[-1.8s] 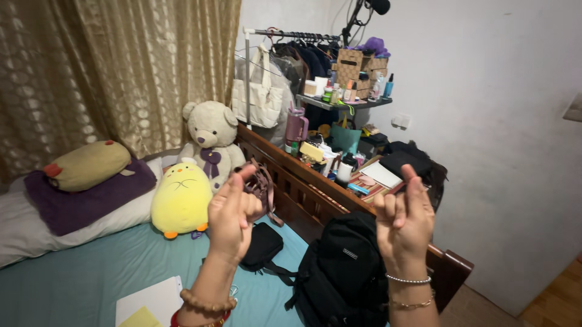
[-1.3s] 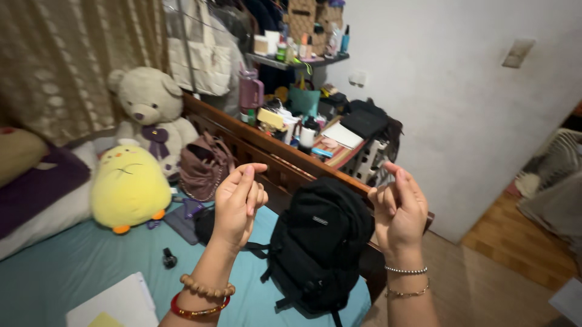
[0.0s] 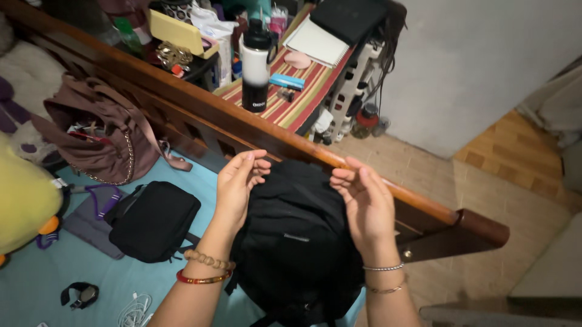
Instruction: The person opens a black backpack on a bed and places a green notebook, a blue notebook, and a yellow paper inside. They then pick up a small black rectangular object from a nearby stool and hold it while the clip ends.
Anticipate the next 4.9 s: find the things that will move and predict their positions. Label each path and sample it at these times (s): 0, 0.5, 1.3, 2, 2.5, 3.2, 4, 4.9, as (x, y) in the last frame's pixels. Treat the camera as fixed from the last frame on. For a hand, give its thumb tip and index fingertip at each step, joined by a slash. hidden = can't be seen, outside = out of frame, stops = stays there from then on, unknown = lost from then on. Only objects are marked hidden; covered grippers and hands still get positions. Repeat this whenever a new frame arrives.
black backpack: (296, 243) (296, 243) (296, 243) (293, 231) (293, 230) (295, 244) (323, 263) (319, 265)
left hand: (248, 155)/(263, 153) (285, 167)/(301, 159) (331, 230)/(330, 217) (355, 251)/(322, 233) (338, 239)/(320, 231) (356, 271)/(347, 256) (278, 228)/(283, 226) (265, 235)/(268, 232)
right hand: (366, 170)/(349, 161) (396, 195)/(375, 180) (376, 233)/(371, 216) (361, 253)/(366, 238) (363, 253)/(363, 243) (359, 236)/(364, 222) (367, 273)/(363, 259) (356, 271)/(347, 261)

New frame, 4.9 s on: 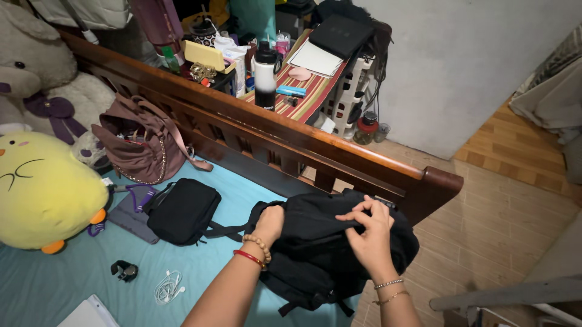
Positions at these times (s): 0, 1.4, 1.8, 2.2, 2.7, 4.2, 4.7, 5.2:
black backpack: (326, 247) (306, 241) (297, 231) (306, 236) (297, 228) (309, 227) (293, 231) (292, 238)
left hand: (278, 220)/(280, 218) (275, 196)/(268, 184) (264, 181)/(264, 174) (323, 190)/(319, 183) (316, 204)/(306, 191) (296, 277)/(303, 240) (267, 315)/(261, 291) (270, 317)/(258, 292)
right hand: (350, 228)/(342, 219) (281, 192)/(280, 187) (327, 186)/(328, 178) (332, 183)/(334, 175) (357, 207)/(359, 202) (347, 241)/(346, 236) (355, 207)/(333, 183) (351, 222)/(331, 192)

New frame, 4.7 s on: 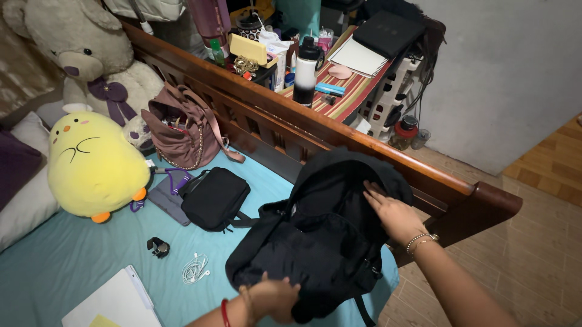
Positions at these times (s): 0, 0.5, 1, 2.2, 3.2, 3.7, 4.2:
black backpack: (320, 236) (319, 244) (339, 260) (339, 260) (339, 260) (339, 260) hidden
left hand: (287, 319)/(282, 294) (291, 321)/(280, 294) (267, 229)/(288, 225) (82, 279)/(165, 221) (291, 235)/(406, 161) outside unknown
right hand: (387, 218)/(364, 191) (382, 233)/(363, 200) (395, 206)/(367, 203) (390, 206)/(325, 193) unknown

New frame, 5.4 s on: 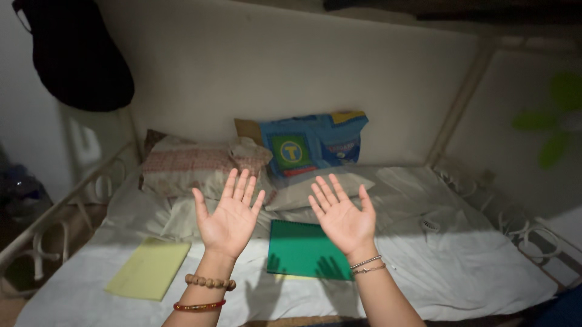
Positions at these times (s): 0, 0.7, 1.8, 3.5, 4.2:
green spiral notebook: (307, 250) (307, 250) (307, 255) (287, 274) (279, 251)
left hand: (191, 189)/(237, 169) (208, 205)/(242, 188) (268, 227)/(271, 232) (260, 271)/(254, 261) (239, 270)/(224, 254)
right hand: (361, 186)/(327, 175) (361, 204)/(333, 194) (361, 245)/(350, 241) (337, 272)/(356, 274) (357, 243)/(329, 241)

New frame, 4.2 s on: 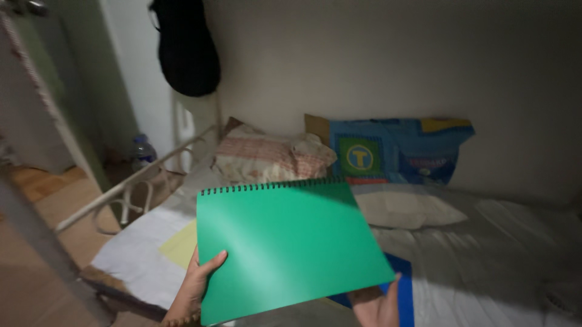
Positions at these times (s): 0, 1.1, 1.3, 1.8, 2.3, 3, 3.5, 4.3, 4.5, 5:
green spiral notebook: (286, 247) outside outside hidden hidden hidden outside outside outside outside
left hand: (223, 251)/(221, 229) outside outside unknown
right hand: (399, 273)/(363, 258) outside outside outside unknown

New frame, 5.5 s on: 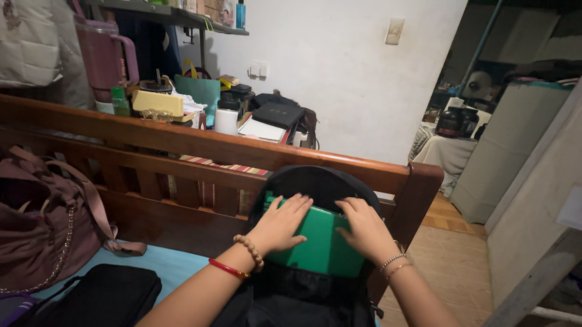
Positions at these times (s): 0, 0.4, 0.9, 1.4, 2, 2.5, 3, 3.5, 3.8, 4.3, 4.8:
green spiral notebook: (316, 241) (321, 242) (321, 246) (319, 245) (318, 249) (319, 250) (317, 252) (315, 252) (316, 254) (310, 243) (314, 240)
left hand: (305, 240)/(312, 199) (306, 234)/(313, 214) (294, 235)/(309, 223) (301, 239)/(310, 223) (307, 243)/(307, 227) (305, 244)/(309, 224) (306, 244)/(305, 228) (307, 239)/(315, 227) (311, 243)/(319, 226) (317, 217)/(318, 210) (320, 219)/(318, 210)
right hand: (339, 230)/(337, 203) (355, 232)/(353, 224) (355, 228)/(350, 214) (343, 223)/(348, 225) (315, 210)/(309, 212) (321, 210)/(316, 210) (325, 211)/(333, 223) (326, 241)/(327, 231) (319, 245)/(327, 242) (338, 241)/(337, 215) (330, 232)/(326, 206)

